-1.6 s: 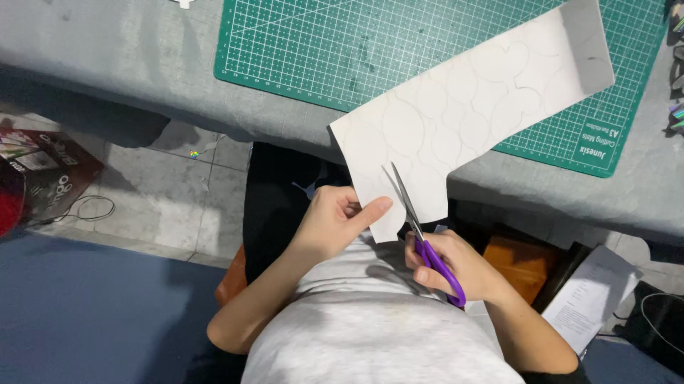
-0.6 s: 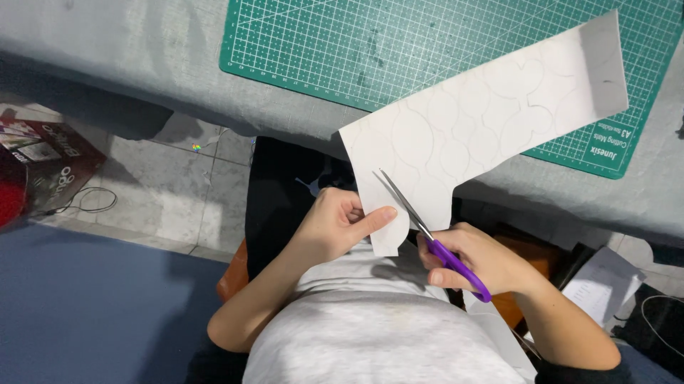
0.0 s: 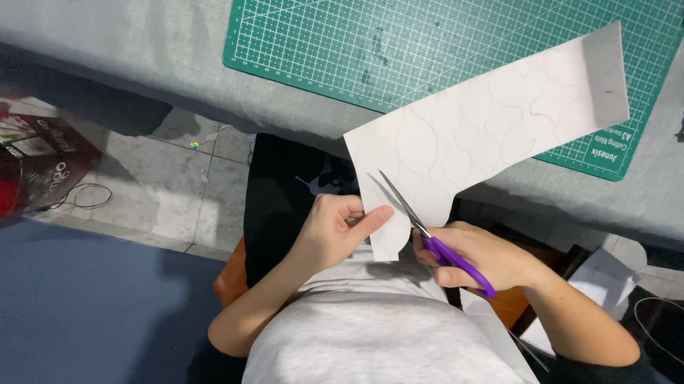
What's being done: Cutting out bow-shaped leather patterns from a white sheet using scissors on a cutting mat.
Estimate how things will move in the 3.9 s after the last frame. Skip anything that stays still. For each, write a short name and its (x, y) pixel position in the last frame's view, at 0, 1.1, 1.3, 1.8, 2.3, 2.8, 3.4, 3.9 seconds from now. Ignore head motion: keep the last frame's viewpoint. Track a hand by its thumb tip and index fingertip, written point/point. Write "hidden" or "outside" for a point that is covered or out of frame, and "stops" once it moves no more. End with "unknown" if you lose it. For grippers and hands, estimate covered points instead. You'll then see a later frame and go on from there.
large white sheet with traced patterns: (486, 124) (488, 137) (489, 137) (491, 140) (493, 141) (494, 143) (497, 136) (499, 133)
right hand: (440, 280)/(436, 262) (445, 277)/(460, 261) (442, 277)/(462, 263) (443, 282)/(469, 262) (445, 284)/(474, 261) (439, 280)/(461, 266) (404, 284)/(401, 264) (407, 282)/(406, 270)

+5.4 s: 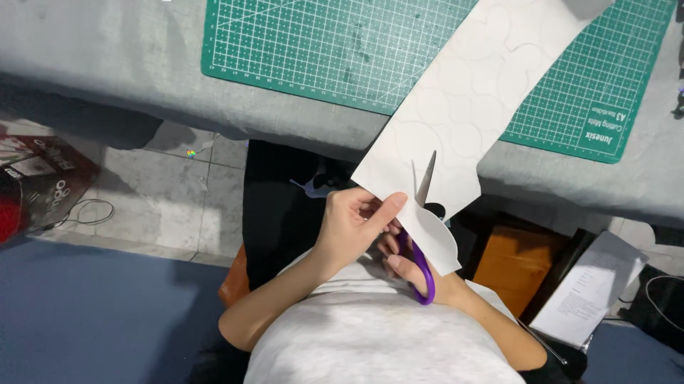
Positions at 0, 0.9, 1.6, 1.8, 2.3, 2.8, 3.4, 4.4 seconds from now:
large white sheet with traced patterns: (478, 91) (468, 101) (470, 98) (472, 99) (473, 98) (479, 98) (482, 105) (503, 126)
left hand: (401, 200)/(398, 211) (402, 209)/(401, 226) (400, 199)/(401, 205) (398, 203)/(398, 214) (393, 202)/(395, 213) (393, 198)/(395, 206) (392, 202)/(394, 212) (384, 196)/(383, 207)
right hand: (389, 263)/(383, 230) (391, 267)/(388, 245) (391, 267)/(386, 246) (392, 269)/(377, 239) (393, 266)/(376, 232) (399, 272)/(387, 248) (401, 281)/(396, 261) (404, 281)/(397, 240)

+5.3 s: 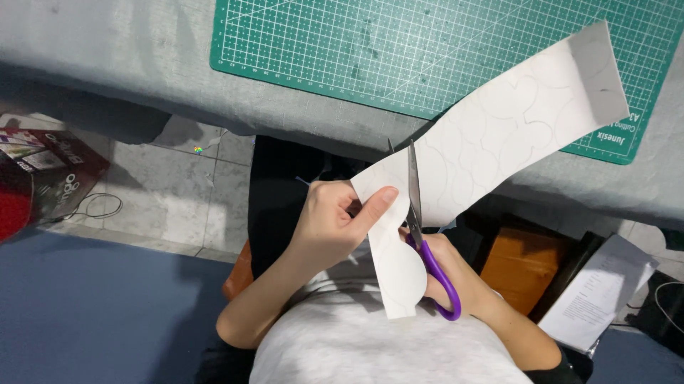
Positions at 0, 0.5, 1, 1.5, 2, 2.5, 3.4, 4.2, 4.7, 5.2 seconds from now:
purple-handled scissors: (418, 236) (420, 230) (422, 230) (422, 225) (427, 226) (437, 223) (439, 221) (441, 218) (444, 215) (445, 211)
large white sheet with traced patterns: (513, 124) (513, 126) (510, 130) (510, 132) (509, 133) (512, 135) (516, 137) (529, 157) (531, 157) (528, 175)
left hand: (392, 198)/(389, 209) (396, 201)/(393, 216) (392, 202)/(385, 214) (391, 202)/(379, 220) (393, 205)/(382, 223) (390, 192)/(396, 200) (394, 201)/(374, 224) (395, 207)/(385, 225) (396, 208)/(389, 222) (390, 196)/(395, 199)
right hand: (395, 279)/(392, 260) (408, 275)/(397, 257) (422, 278)/(425, 267) (415, 271)/(426, 257) (426, 272)/(439, 260) (425, 269)/(450, 258) (442, 275)/(465, 249) (446, 273)/(468, 241) (446, 271)/(474, 236) (446, 265)/(476, 233)

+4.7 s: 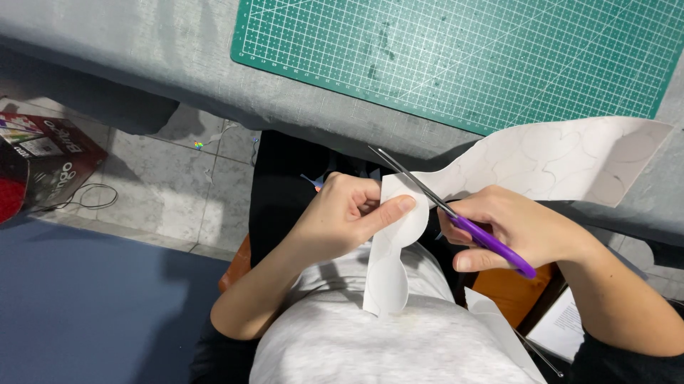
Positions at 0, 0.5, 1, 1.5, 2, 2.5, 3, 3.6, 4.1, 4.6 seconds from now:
purple-handled scissors: (453, 215) (454, 212) (428, 208) (424, 209) (427, 200) (515, 72) (568, 42) (539, 141) (440, 197) (439, 196)
large white sheet with traced patterns: (547, 160) (546, 177) (466, 190) (467, 193) (473, 191) (577, 116) (480, 42) stops
white scalloped cutout strip: hidden hidden hidden hidden hidden (489, 58) (442, 93) (375, 140) (352, 144) (355, 157)
left hand: (407, 206)/(399, 221) (403, 194)/(406, 198) (401, 190)/(402, 199) (407, 193)/(406, 200) (413, 187)/(410, 193) outside/(507, 19) (493, 22)/(452, 44) (450, 191)/(450, 154) (427, 162)/(426, 167) (432, 171)/(433, 175)
right hand: (455, 271)/(482, 238) (454, 265)/(483, 235) (430, 268)/(423, 249) (413, 270)/(387, 209) (404, 255)/(399, 201) (485, 89)/(447, 56) (526, 56)/(502, 71) (466, 158)/(469, 161) (412, 253)/(407, 212) (409, 254)/(398, 199)

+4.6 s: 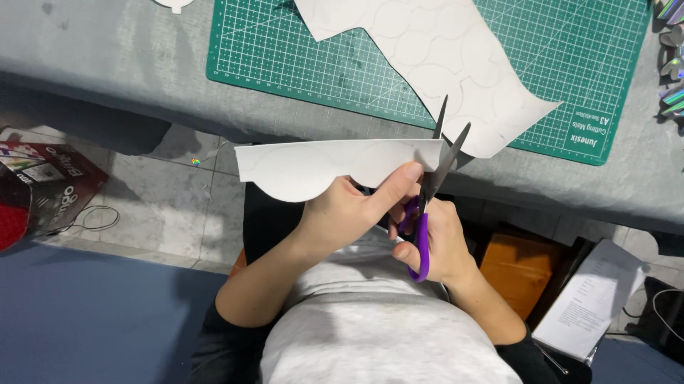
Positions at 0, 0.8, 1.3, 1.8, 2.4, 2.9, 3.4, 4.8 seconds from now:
purple-handled scissors: (424, 197) (430, 198) (431, 195) (442, 205) (445, 207) (447, 208) (431, 201) (430, 202)
white scalloped cutout strip: (340, 164) (344, 154) (358, 85) (410, 84) (412, 88) (416, 84) (374, 99) (367, 100)
left hand: (414, 173)/(416, 177) (419, 175)/(417, 179) (405, 155)/(409, 143) (418, 158)/(407, 155) (414, 165)/(405, 157) (417, 163)/(402, 165) (419, 173)/(408, 187) (415, 169)/(414, 172)
right hand: (396, 254)/(387, 203) (394, 243)/(410, 228) (398, 246)/(419, 225) (432, 264)/(434, 228) (429, 266)/(446, 240) (429, 267)/(449, 240) (418, 263)/(386, 202) (412, 266)/(407, 239)

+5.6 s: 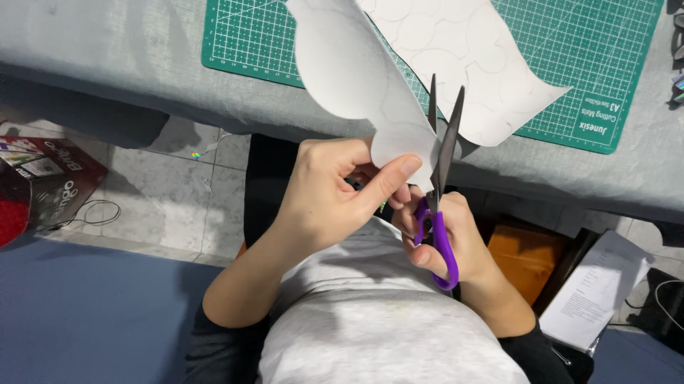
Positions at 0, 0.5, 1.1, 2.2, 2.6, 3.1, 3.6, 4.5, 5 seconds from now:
white scalloped cutout strip: (374, 94) (393, 92) (409, 95) (421, 97) (429, 95) (433, 96) (438, 100) (445, 115) (454, 129)
left hand: (413, 168)/(411, 171) (417, 167)/(399, 187) (416, 167)/(382, 194) (412, 165)/(374, 189) (415, 161)/(407, 164) (415, 164)/(397, 175) (410, 164)/(406, 165) (412, 166)/(407, 163) (415, 175)/(419, 162)
right hand: (419, 262)/(421, 239) (430, 263)/(398, 203) (433, 261)/(427, 237) (431, 261)/(432, 233) (429, 260)/(428, 232) (432, 260)/(432, 231) (424, 264)/(445, 234) (435, 264)/(451, 231) (446, 264)/(450, 223)

